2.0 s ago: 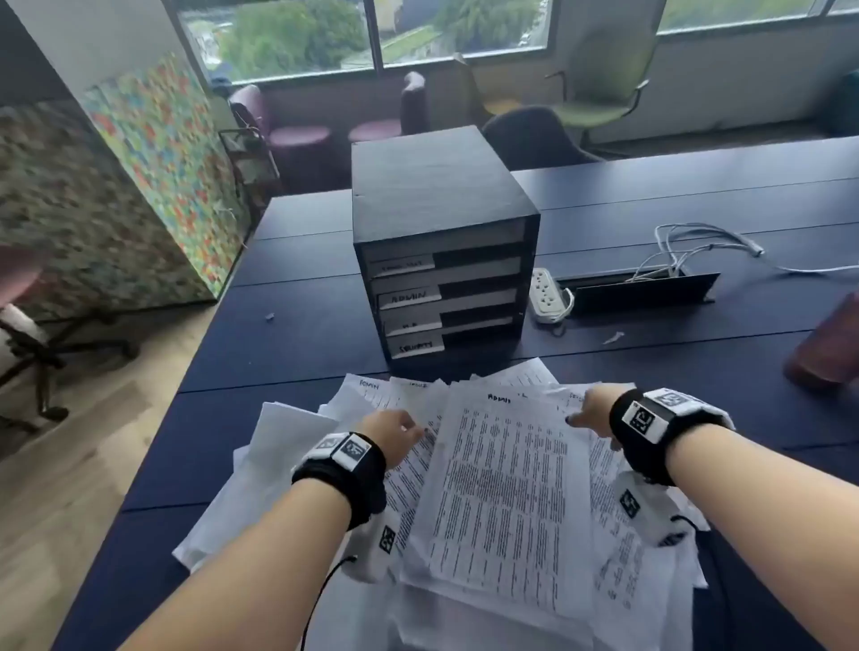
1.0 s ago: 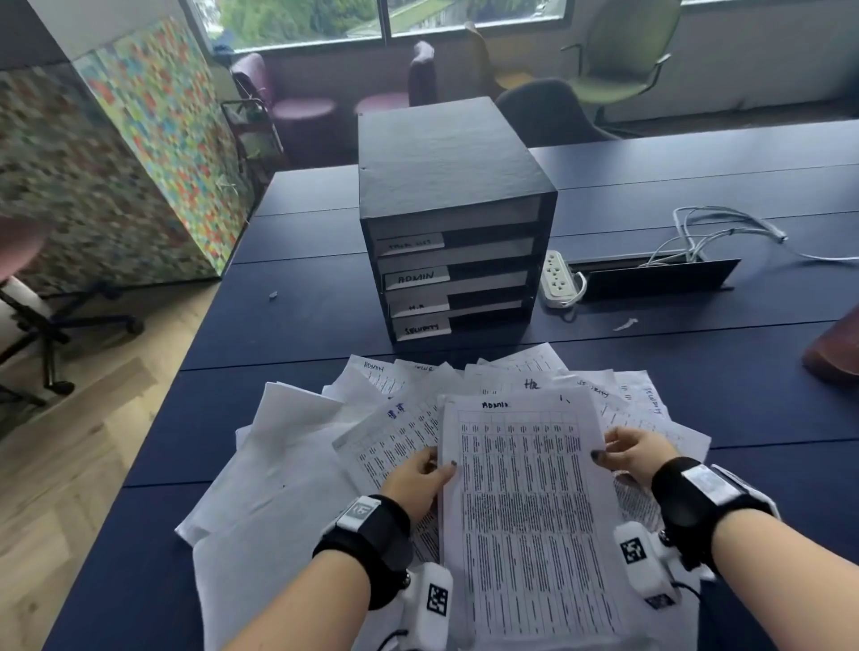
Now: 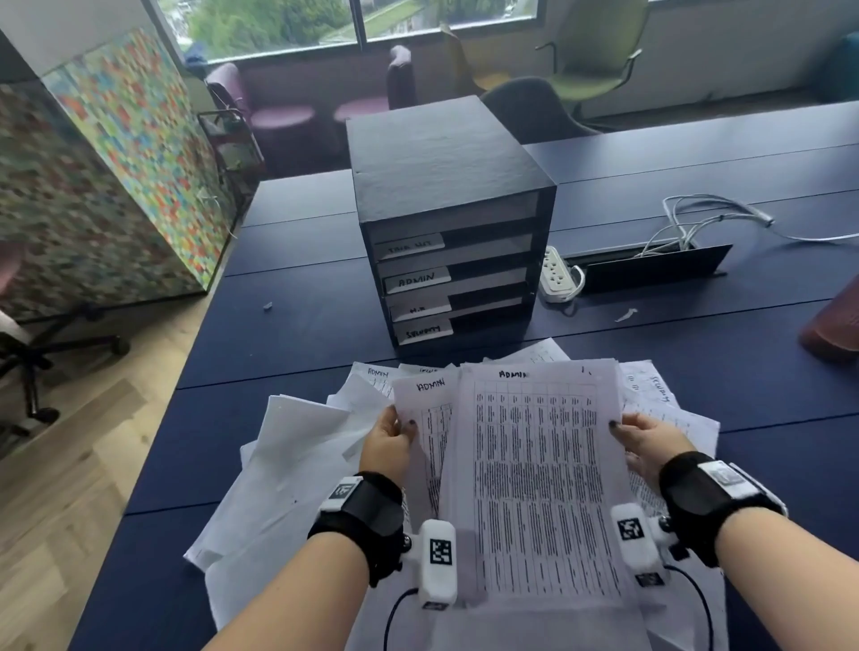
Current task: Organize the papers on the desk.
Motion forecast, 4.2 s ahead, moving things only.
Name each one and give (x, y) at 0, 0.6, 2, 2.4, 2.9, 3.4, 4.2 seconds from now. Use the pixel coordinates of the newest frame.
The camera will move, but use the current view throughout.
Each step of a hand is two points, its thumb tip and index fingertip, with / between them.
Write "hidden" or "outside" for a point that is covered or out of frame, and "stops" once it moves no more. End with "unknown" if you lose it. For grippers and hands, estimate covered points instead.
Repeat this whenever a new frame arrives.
stack of printed papers headed Admin: (540, 490) (566, 500) (537, 479) (524, 478) (521, 475) (524, 477) (592, 469)
printed sheet headed Admin: (429, 463) (504, 384) hidden hidden hidden hidden hidden
printed Admin sheet with red marking: (376, 377) (376, 377) (376, 377) (380, 385) (392, 384) (408, 354) (427, 294)
left hand: (412, 426)/(421, 409) (465, 416)/(475, 404) (390, 386)/(390, 375) (349, 383)/(342, 369) (370, 370)/(368, 375) (359, 324)/(371, 315) (305, 183)/(326, 161)
right hand: (608, 427)/(608, 425) (603, 409)/(601, 413) (572, 423)/(569, 411) (559, 423)/(561, 418) (559, 423)/(561, 416) (568, 426)/(568, 417) (633, 419)/(632, 410)

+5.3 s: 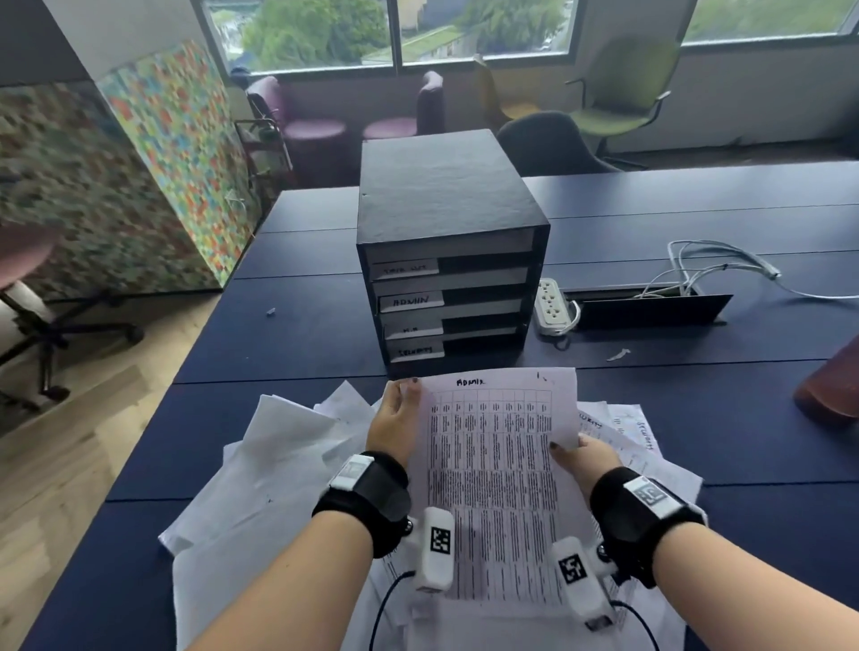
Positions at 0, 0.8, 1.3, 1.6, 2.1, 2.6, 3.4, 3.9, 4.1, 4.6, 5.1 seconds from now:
stack of printed papers headed Admin: (494, 490) (547, 524) (548, 520) (542, 521) (547, 526) (542, 525) (539, 516) (538, 522) (531, 534) (534, 537) (543, 524)
printed sheet marked IT in blue: hidden (417, 516) (434, 513) (452, 535) (452, 547) (457, 547) (463, 557) (467, 548) hidden hidden hidden
bunch of printed sheets with blank backs: hidden hidden hidden (367, 474) (385, 511) (390, 429) (336, 458) (330, 471) (323, 460) (325, 443) (388, 386)
left hand: (415, 380)/(423, 394) (368, 471)/(323, 467) (391, 463)/(406, 457) (432, 483)/(441, 468) (374, 497)/(351, 476) (365, 375)/(357, 373) (358, 523)/(377, 474) (410, 582)/(399, 477) (399, 530)/(359, 456) (353, 487)/(362, 471) (369, 404)/(378, 370)
right hand: (548, 447)/(545, 443) (598, 483)/(602, 472) (584, 462)/(588, 461) (589, 465)/(585, 455) (589, 469)/(585, 462) (593, 472)/(590, 466) (588, 455)/(586, 446) (593, 460)/(592, 458) (587, 468)/(586, 465) (594, 481)/(595, 479) (600, 478)/(600, 478)

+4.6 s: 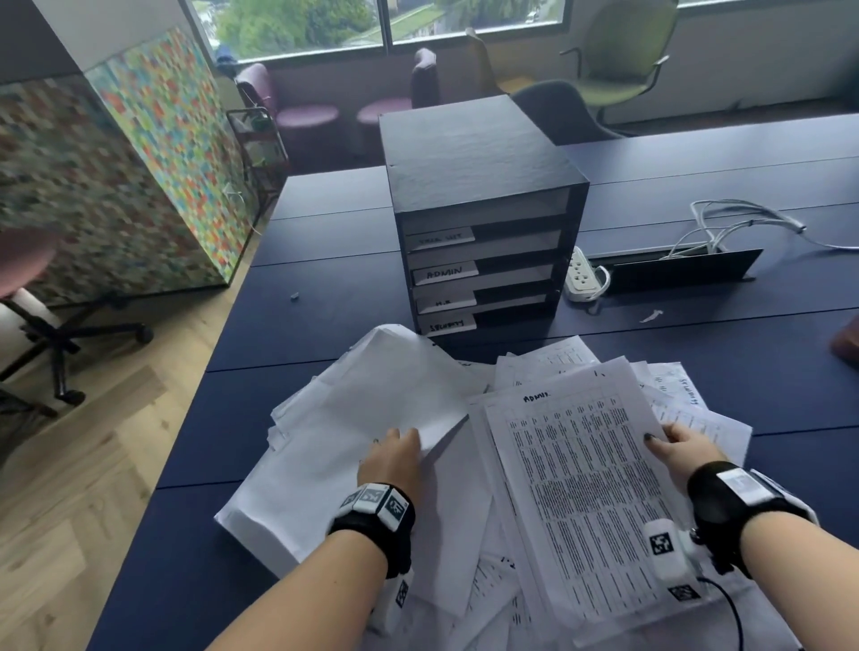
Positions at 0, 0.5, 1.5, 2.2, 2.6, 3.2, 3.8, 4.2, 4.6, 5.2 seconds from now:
stack of printed papers headed Admin: (584, 497) (591, 484) (631, 468) (636, 461) (610, 475) (621, 490) (630, 496) (622, 487) (622, 483) (594, 471)
bunch of printed sheets with blank backs: (376, 416) (454, 346) (509, 433) (467, 445) (526, 470) (526, 491) (545, 513) (548, 527) (549, 544) hidden
printed sheets headed Task List: hidden (323, 449) (323, 449) (323, 449) (323, 449) (323, 449) (396, 463) (405, 453) (428, 445) (428, 452)
left hand: (405, 458)/(410, 442) (429, 368)/(435, 335) (437, 455)/(410, 446) (384, 462)/(393, 436) (507, 470)/(516, 446) (494, 447)/(498, 436) (488, 432)/(486, 411) (513, 474)/(473, 422) (456, 449)/(449, 437) (343, 463)/(318, 473)
right hand: (641, 439)/(641, 436) (646, 436)/(646, 435) (655, 427)/(655, 423) (693, 413)/(686, 406) (672, 426)/(658, 420) (658, 421)/(659, 419) (681, 441)/(676, 437) (672, 427)/(674, 407) (667, 420)/(666, 407) (644, 426)/(644, 407)

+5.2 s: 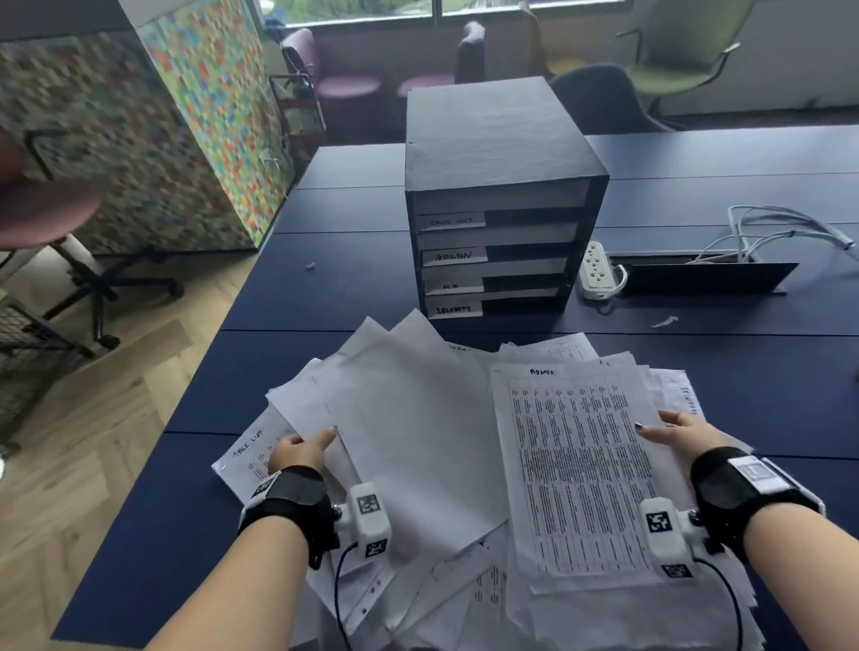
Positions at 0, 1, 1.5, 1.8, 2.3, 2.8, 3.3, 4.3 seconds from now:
stack of printed papers headed Admin: (580, 470) (597, 462) (622, 459) (633, 448) (630, 446) (599, 461) (598, 463) (584, 446)
printed sheets headed Task List: (416, 430) (392, 310) (491, 428) (514, 419) (536, 413) (431, 301) (443, 458) (442, 456)
left hand: (335, 430)/(311, 437) (363, 353)/(352, 353) (404, 397)/(392, 349) (427, 434)/(455, 389) (453, 400)/(498, 382) (373, 266)/(362, 254) (389, 433)/(385, 416) (391, 427)/(406, 403)
right hand: (636, 431)/(640, 412) (662, 444)/(663, 437) (650, 437)/(647, 427) (648, 434)/(645, 424) (637, 429)/(634, 416) (652, 437)/(649, 422) (657, 446)/(656, 434) (648, 426)/(638, 418)

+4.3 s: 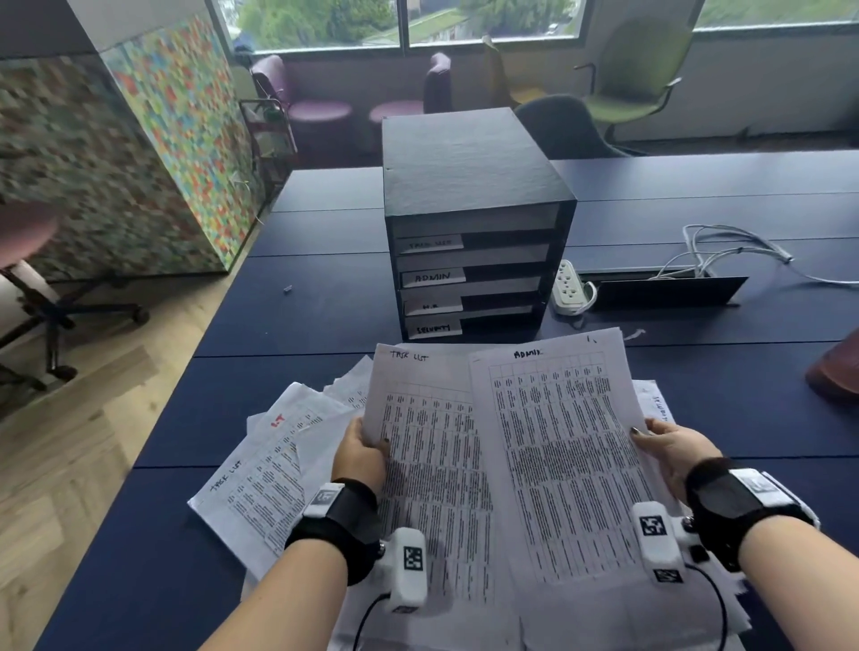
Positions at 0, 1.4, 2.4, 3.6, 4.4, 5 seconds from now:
stack of printed papers headed Admin: (566, 459) (541, 458) (547, 468) (552, 470) (591, 460) (574, 456)
printed sheets headed Task List: (429, 477) (412, 455) (438, 385) stops
printed table sheet with black scribble: (322, 450) hidden (351, 451) (349, 371) (465, 464) (439, 494)
left hand: (377, 450)/(391, 425) (354, 434)/(367, 417) (404, 449)/(402, 440) (273, 352)/(274, 346) (344, 457)/(352, 445) (321, 469)/(343, 437)
right hand: (625, 436)/(616, 428) (607, 470)/(601, 449) (609, 476)/(608, 458) stops

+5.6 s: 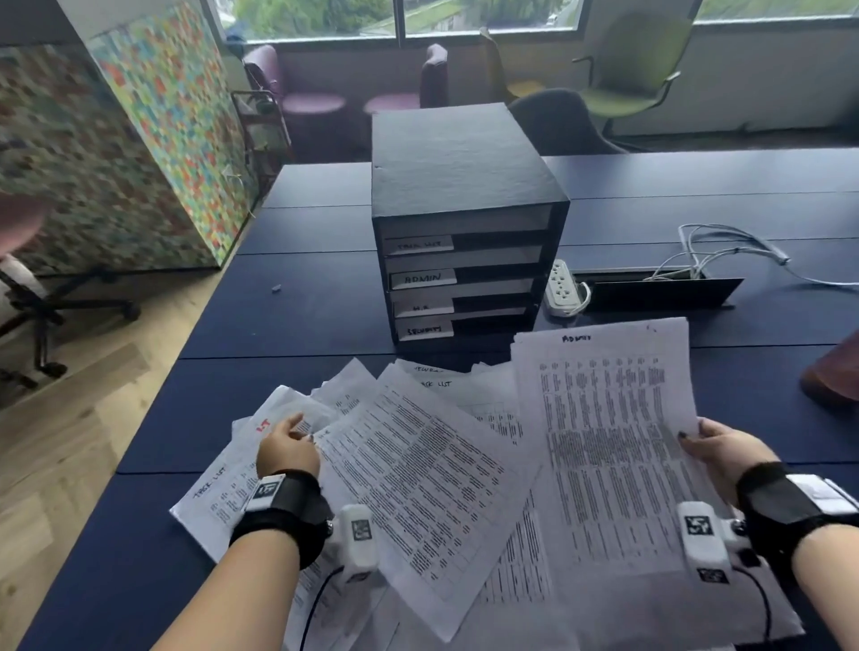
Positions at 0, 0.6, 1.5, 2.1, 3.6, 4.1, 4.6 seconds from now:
stack of printed papers headed Admin: (611, 450) (523, 464) (525, 464) (562, 454) (520, 472) (528, 471) (531, 468)
printed table sheet with black scribble: (423, 490) (434, 506) (434, 506) (434, 506) hidden hidden hidden
Task List sheets marked IT in red: (235, 477) (235, 477) (297, 472) (250, 358) (424, 499) stops
printed sheet marked Task List and HR: hidden hidden hidden (343, 533) (332, 483) (330, 485) (289, 385)
left hand: (305, 436)/(301, 413) (361, 434)/(368, 414) (234, 448)/(232, 446) (164, 311)/(148, 307) (277, 453)/(241, 449) (263, 434)/(267, 434) (196, 296)/(212, 299)
right hand: (678, 443)/(667, 427) (589, 456)/(587, 443) (582, 457)/(584, 446) (623, 451)/(620, 437) (578, 484)/(578, 466) (585, 484)/(586, 468) (594, 475)/(591, 459)

